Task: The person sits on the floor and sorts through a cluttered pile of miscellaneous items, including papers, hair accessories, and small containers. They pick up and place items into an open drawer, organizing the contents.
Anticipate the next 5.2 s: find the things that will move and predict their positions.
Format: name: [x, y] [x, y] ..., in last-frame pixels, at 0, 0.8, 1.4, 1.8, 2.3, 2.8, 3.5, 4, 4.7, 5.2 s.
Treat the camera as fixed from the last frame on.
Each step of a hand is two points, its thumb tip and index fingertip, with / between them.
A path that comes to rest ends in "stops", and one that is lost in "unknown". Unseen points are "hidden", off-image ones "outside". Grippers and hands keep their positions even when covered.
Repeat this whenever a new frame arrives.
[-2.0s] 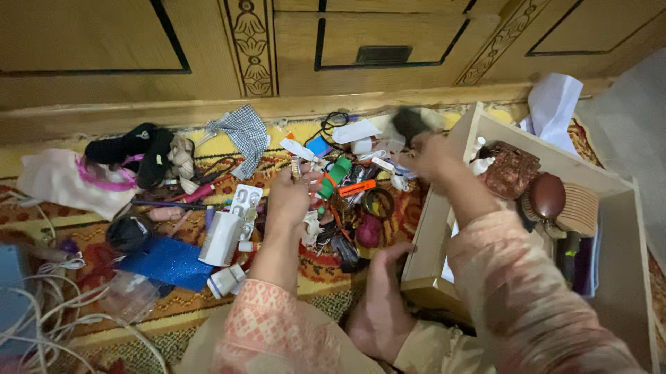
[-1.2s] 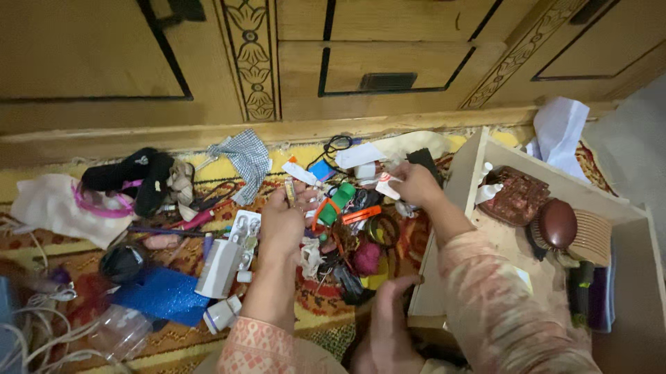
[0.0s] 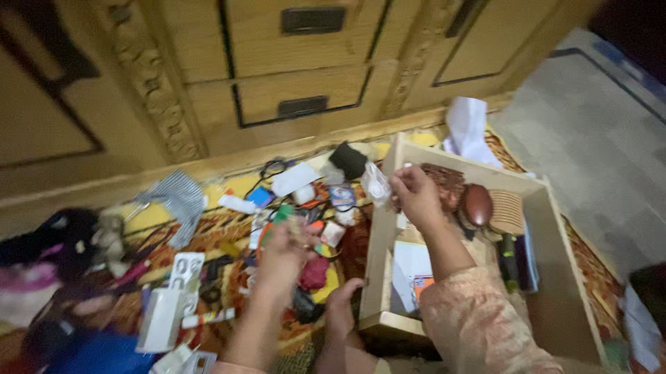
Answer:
small clear plastic bag: [376, 184] [394, 208] hidden hidden hidden hidden hidden hidden hidden hidden
bright orange stick-shaped item: [301, 233] [301, 233] [301, 233] [296, 234] hidden hidden hidden hidden [323, 227] [323, 227]
gold hair clip: [272, 233] [340, 246] [252, 211] [235, 212] [233, 212] [233, 228] hidden hidden hidden hidden
blue glitter sheet: [88, 353] [88, 353] [88, 353] [88, 353] [88, 353] [88, 353] [88, 353] [88, 353] [56, 358] outside
left hand: [305, 239]/[306, 223] [349, 253]/[352, 240] [262, 218]/[264, 206] [246, 215]/[247, 206] [244, 220]/[244, 205] [243, 239]/[236, 232] [256, 237]/[249, 232] [130, 271]/[120, 250] outside outside
right hand: [393, 181]/[396, 180] [398, 214]/[399, 200] [375, 186]/[373, 179] [307, 237]/[312, 228] [308, 216]/[304, 203] [313, 240]/[318, 226] [309, 222]/[307, 216] [271, 217]/[265, 207] outside [170, 350]/[180, 333]

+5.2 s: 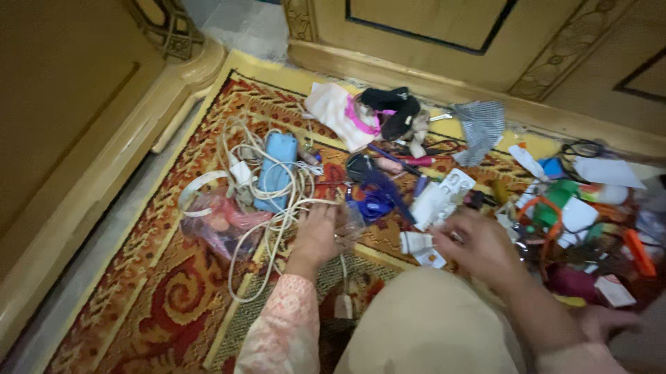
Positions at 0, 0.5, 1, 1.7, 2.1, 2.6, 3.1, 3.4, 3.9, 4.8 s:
small clear plastic box: [348, 221] [422, 194] [443, 208] [311, 199] [344, 206] [358, 205] [367, 204] [444, 150] [421, 152] [413, 157]
silver pill blister pack: [456, 187] [456, 187] [456, 187] [456, 187] [456, 187] [456, 187] [456, 187] [456, 187] [456, 187] [442, 206]
clear plastic lid: hidden [480, 256] [491, 266] stops
pink star hair clip: hidden hidden hidden [308, 193] [343, 202] [359, 200] [372, 198] [392, 180] [425, 149] [417, 152]
left hand: [348, 246]/[335, 204] [417, 223]/[415, 183] [441, 233]/[431, 182] [310, 222]/[289, 185] [340, 228]/[327, 192] [359, 233]/[341, 188] [367, 232]/[353, 181] [444, 170]/[429, 112] [416, 179]/[409, 130] [413, 176]/[400, 133]
right hand: [438, 242]/[444, 235] [469, 258]/[478, 249] [453, 198]/[455, 179] [351, 194]/[353, 187] [377, 180]/[379, 172] [403, 172]/[400, 161] [434, 171]/[426, 160] [407, 188]/[406, 177] [505, 196]/[506, 190] [456, 202]/[459, 175]

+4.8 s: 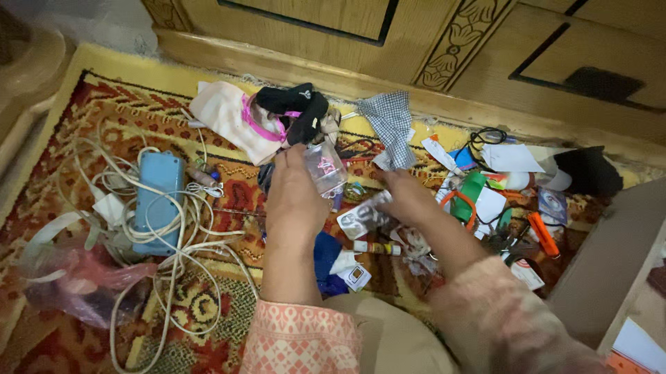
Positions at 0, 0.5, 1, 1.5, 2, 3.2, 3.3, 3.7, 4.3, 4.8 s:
small clear plastic box: [325, 169] [331, 172] [348, 180] [341, 174] [338, 173] [278, 162] [280, 159] [291, 157] [290, 146] [296, 154]
silver pill blister pack: [365, 215] [368, 230] [368, 230] [382, 214] [399, 208] stops
green hair tie: [355, 191] [352, 187] [347, 182] [338, 185] [335, 186] [280, 171] [285, 170] [298, 167] [297, 158] [303, 162]
black hair tie: hidden hidden hidden hidden [421, 212] [267, 151] [273, 149] [285, 146] [283, 137] [291, 143]
checkered cloth: [388, 123] [388, 123] [388, 123] [388, 123] [388, 123] [388, 123] [388, 123] [388, 123] [355, 119] [230, 201]
pink star hair clip: [326, 166] [331, 169] [336, 168] [341, 168] [340, 169] hidden hidden [286, 148] hidden hidden
left hand: [325, 194]/[303, 145] [326, 197]/[310, 150] [341, 201]/[332, 154] [327, 198]/[324, 150] [325, 199]/[321, 151] [276, 187]/[243, 139] [281, 181]/[247, 137] [293, 182]/[261, 133] [298, 181]/[260, 129] [308, 185]/[268, 130]
right hand: [380, 206]/[379, 175] [353, 194]/[359, 184] [370, 167]/[375, 154] [392, 243]/[393, 236] [426, 197]/[427, 193] [337, 169]/[345, 157] [312, 178]/[317, 162] [343, 188]/[343, 175] [336, 143]/[338, 139] [344, 229]/[349, 209]

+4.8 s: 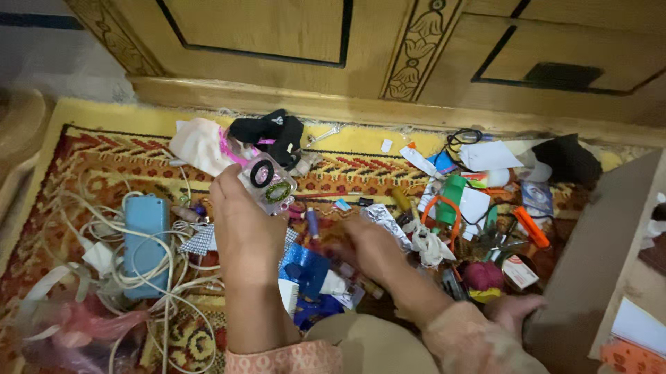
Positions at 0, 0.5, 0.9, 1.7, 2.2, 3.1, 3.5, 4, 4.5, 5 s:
small clear plastic box: [268, 184] [303, 181] [333, 192] [339, 193] [351, 195] [350, 201] [361, 202] [362, 200] [371, 210] [353, 206]
silver pill blister pack: [386, 223] [397, 209] [408, 195] [371, 178] stops
green hair tie: [278, 191] [310, 192] [337, 203] [344, 206] [354, 208] [354, 211] [363, 214] [366, 213] [375, 220] [372, 213]
black hair tie: [262, 173] [298, 172] [332, 181] [341, 184] [352, 184] [352, 188] [362, 190] [366, 190] [375, 197] [370, 192]
orange plastic band: [441, 205] [441, 205] [441, 205] [441, 205] [441, 205] [421, 189] [497, 215] stops
left hand: [285, 214]/[236, 165] [299, 211]/[277, 160] [326, 226]/[314, 166] [328, 227]/[322, 165] [335, 226]/[332, 166] [337, 233]/[334, 168] [353, 238]/[345, 168] [353, 238]/[350, 173] [358, 239]/[359, 178] [351, 228]/[347, 175]
right hand: [333, 250]/[336, 228] [472, 195]/[482, 193] [461, 196]/[453, 188] [385, 221]/[395, 207] [409, 253]/[411, 246] [352, 228]/[363, 200] [404, 235]/[409, 216] [441, 219]/[449, 220] [437, 186]/[440, 182] [378, 219]/[378, 205]

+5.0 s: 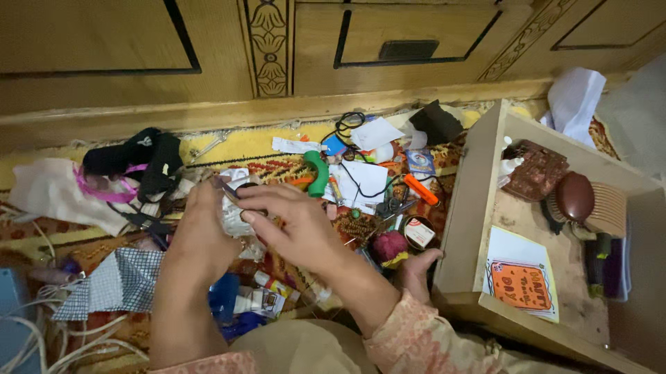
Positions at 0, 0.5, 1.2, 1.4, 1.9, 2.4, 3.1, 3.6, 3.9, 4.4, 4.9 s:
small clear plastic box: [238, 211] [245, 201] [246, 198] [247, 198] [244, 203] [270, 223] [227, 207] [234, 208] [230, 206] [232, 205] [238, 204]
green hair tie: [258, 213] [252, 207] [253, 207] [255, 205] [253, 210] [276, 232] [238, 213] [243, 215] [241, 213] [243, 212] [248, 212]
black hair tie: [250, 193] [242, 188] [243, 187] [244, 185] [244, 190] [270, 213] [210, 201] [217, 201] [214, 201] [216, 199] [223, 197]
green plastic piece: [316, 172] [307, 173] [249, 163] stops
purple hair clip: [228, 190] [245, 174] [252, 172] [246, 172] [241, 179] [266, 212] [291, 205] [257, 242] stops
white folded paper: [359, 185] [359, 185] [359, 185] [359, 185] [359, 185] [359, 185] [359, 185] [311, 170] [292, 185] [352, 162] [340, 180]
left hand: [242, 233]/[224, 182] [252, 233]/[221, 173] [253, 232]/[221, 170] [253, 231]/[221, 171] [253, 234]/[223, 173] [266, 259]/[261, 197] [235, 238]/[203, 182] [244, 242]/[209, 183] [238, 239]/[206, 184] [240, 238]/[210, 182] [238, 237]/[215, 180]
right hand: [253, 218]/[250, 204] [321, 191]/[330, 191] [304, 216]/[294, 203] [356, 209]/[352, 199] [322, 310]/[330, 258] [266, 174]/[270, 173] [325, 201]/[322, 198] [322, 191]/[352, 152] [321, 189]/[335, 183] [372, 161]/[383, 147] [307, 208]/[307, 199]

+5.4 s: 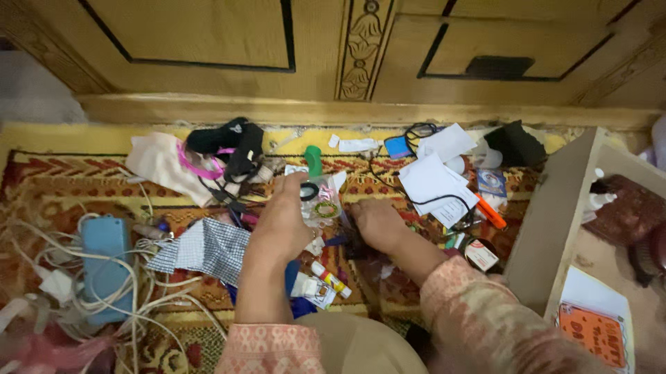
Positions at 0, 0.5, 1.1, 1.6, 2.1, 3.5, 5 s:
small clear plastic box: [319, 201] [331, 202] [330, 208] [315, 200] [322, 204] [319, 205] [522, 237]
black hair tie: [308, 191] [320, 194] [320, 203] [303, 198] [315, 200] [308, 202] [502, 236]
clear plastic lid: [388, 276] [388, 276] [388, 276] [388, 276] [388, 276] hidden [559, 260]
left hand: [307, 227]/[304, 176] [315, 229]/[314, 178] [326, 233]/[314, 175] [308, 225]/[297, 177] [320, 234]/[312, 178] [318, 241]/[304, 180] [526, 259]/[504, 205]
right hand: [359, 216]/[359, 216] [365, 199]/[367, 191] [356, 185]/[357, 177] [366, 223]/[369, 218] [335, 194]/[340, 181] [377, 285]/[387, 249] [510, 262]/[551, 226]

